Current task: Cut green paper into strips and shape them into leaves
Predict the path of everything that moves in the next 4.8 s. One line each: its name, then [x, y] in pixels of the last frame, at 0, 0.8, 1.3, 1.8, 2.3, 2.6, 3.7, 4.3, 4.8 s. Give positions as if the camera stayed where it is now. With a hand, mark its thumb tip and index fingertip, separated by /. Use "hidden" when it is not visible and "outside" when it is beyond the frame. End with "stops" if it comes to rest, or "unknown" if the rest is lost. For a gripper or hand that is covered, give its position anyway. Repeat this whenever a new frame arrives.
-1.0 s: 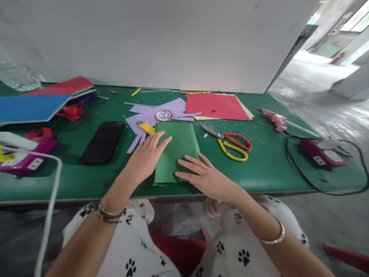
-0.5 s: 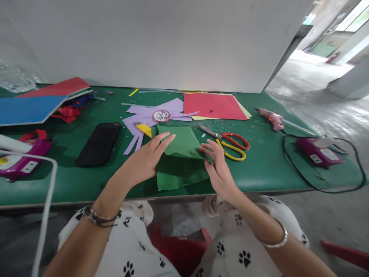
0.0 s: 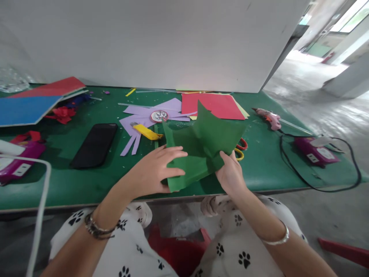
green paper sheet: [202, 148] [194, 145] [192, 146] [190, 147] [187, 149] [187, 149] [185, 151] [184, 148] [185, 150]
left hand: [174, 182]/[182, 175] [172, 157]/[170, 165] [184, 186]/[182, 178] [173, 174]/[171, 179] [174, 179]/[174, 178] [176, 178]/[174, 179] [172, 181]/[164, 185] [173, 177]/[163, 179] [161, 182]/[162, 179]
right hand: [221, 150]/[223, 139] [198, 169]/[192, 160] [192, 171]/[192, 173] [200, 168]/[198, 172] [199, 170]/[199, 174] [198, 171]/[197, 174] [201, 172]/[201, 177] [181, 176]/[185, 174] [223, 162]/[221, 154]

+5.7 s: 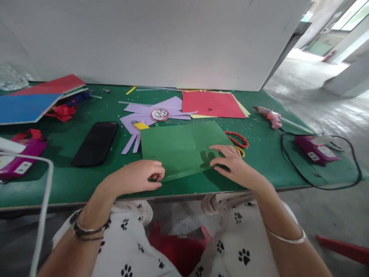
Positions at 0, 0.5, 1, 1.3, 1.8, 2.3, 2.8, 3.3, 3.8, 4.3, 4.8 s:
green paper sheet: [186, 149] [183, 153] [184, 151] [180, 152] [187, 128] [165, 199] [195, 200] [196, 201] [198, 202] [194, 205] [196, 198]
left hand: [157, 182]/[151, 185] [196, 193]/[193, 198] [194, 148]/[195, 140] [202, 93]/[199, 81] [213, 27]/[201, 39] [195, 117]/[188, 128] [207, 130]/[203, 139] [208, 126]/[201, 137] [204, 123]/[199, 135] [207, 124]/[200, 137] [204, 122]/[198, 134]
right hand: [215, 165]/[211, 168] [218, 136]/[217, 139] [212, 119]/[217, 94] [208, 115]/[214, 84] [216, 134]/[216, 136] [215, 123]/[212, 139] [209, 126]/[216, 138] [208, 127]/[216, 137] [206, 126]/[213, 137] [204, 128]/[212, 140] [207, 124]/[215, 139]

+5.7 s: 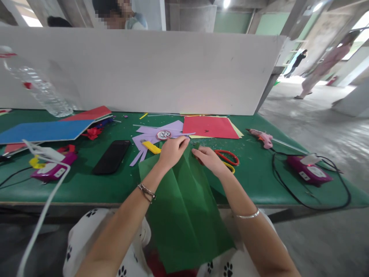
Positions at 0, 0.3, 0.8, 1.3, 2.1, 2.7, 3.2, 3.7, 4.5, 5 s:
green paper sheet: [184, 204] [182, 200] [184, 201] [182, 198] [174, 192] [174, 187] [170, 187] [170, 188] [167, 185] [167, 186]
narrow green paper strip: [196, 146] [197, 146] [192, 145] [193, 144] [189, 147] [186, 150] [191, 149] [184, 155] [185, 154] [186, 153]
left hand: [188, 140]/[186, 147] [184, 136]/[181, 146] [184, 136]/[180, 145] [178, 136]/[177, 142] [165, 148]/[154, 154] [166, 149]/[155, 156] [158, 144]/[153, 153] [158, 146]/[155, 152] [153, 142]/[147, 151] unknown
right hand: [190, 150]/[199, 160] [192, 149]/[199, 158] [191, 151]/[199, 158] [191, 150]/[198, 158] [187, 156]/[195, 164] [184, 156]/[193, 163] [186, 157]/[195, 164] [183, 157]/[194, 163] [182, 153]/[191, 167] [184, 158]/[194, 165]

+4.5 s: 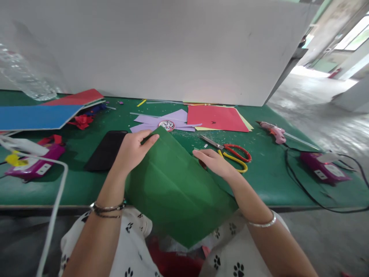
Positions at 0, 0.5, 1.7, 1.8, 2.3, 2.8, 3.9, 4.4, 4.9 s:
green paper sheet: [176, 188] [175, 187] [170, 177] [170, 177] [168, 182] [165, 179] [164, 174] [164, 172] [161, 174]
narrow green paper strip: [196, 151] [196, 149] [199, 146] [200, 145] [204, 150] [202, 148] [202, 149] [196, 150] [198, 149]
right hand: [193, 150]/[203, 165] [194, 155]/[206, 163] [195, 154]/[209, 160] [195, 152]/[209, 160] [193, 155]/[208, 167] [197, 147]/[207, 163] [197, 152]/[208, 161] [196, 152]/[206, 162] [196, 156]/[205, 165]

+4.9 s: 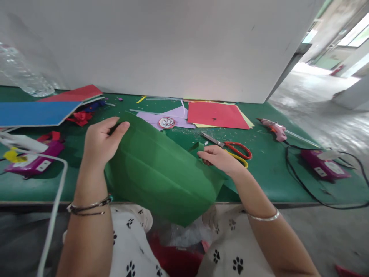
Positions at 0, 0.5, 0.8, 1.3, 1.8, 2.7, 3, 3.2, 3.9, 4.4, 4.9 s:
green paper sheet: [161, 171] [160, 168] [161, 166] [156, 163] [155, 162] [150, 159] [153, 160] [150, 159] [150, 156] [148, 156] [147, 154]
narrow green paper strip: [199, 146] [203, 146] [197, 149] [200, 146] [204, 146] [210, 144] [210, 144] [212, 142] [220, 140] [223, 138] [232, 143]
left hand: [129, 125]/[114, 139] [122, 123]/[109, 137] [124, 124]/[111, 138] [111, 119]/[96, 138] [108, 118]/[94, 138] [98, 117]/[88, 136] [100, 118]/[92, 134] [100, 117]/[88, 136] [97, 116]/[86, 135] stops
right hand: [196, 153]/[206, 162] [199, 148]/[207, 158] [196, 152]/[207, 163] [201, 150]/[213, 156] [204, 147]/[215, 154] [212, 143]/[221, 151] [212, 142]/[220, 150] [213, 141]/[221, 150] [225, 139]/[231, 146] [232, 138]/[236, 146] [240, 139]/[243, 145]

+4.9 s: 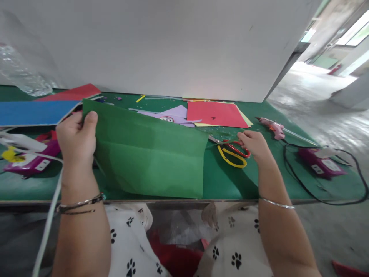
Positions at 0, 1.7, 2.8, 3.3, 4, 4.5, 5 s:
green paper sheet: [147, 152] [148, 144] [174, 118] [154, 136] [157, 118] [161, 126] [167, 126]
scissors with red and yellow handles: [225, 148] [225, 148] [225, 148] [225, 147] [236, 136] [234, 130] [220, 133]
narrow green paper strip: [231, 142] hidden hidden [211, 151] stops
left hand: [94, 116]/[84, 134] [72, 105]/[86, 108] [199, 152]/[202, 167] [185, 146]/[183, 166] [169, 147]/[165, 161] [169, 141]/[162, 153] [165, 138]/[161, 137]
right hand: [238, 137]/[242, 143] [208, 137]/[216, 149] [204, 136]/[196, 129] [235, 156]/[233, 152] [239, 146]/[244, 146] [235, 140]/[239, 136] [206, 135]/[210, 142]

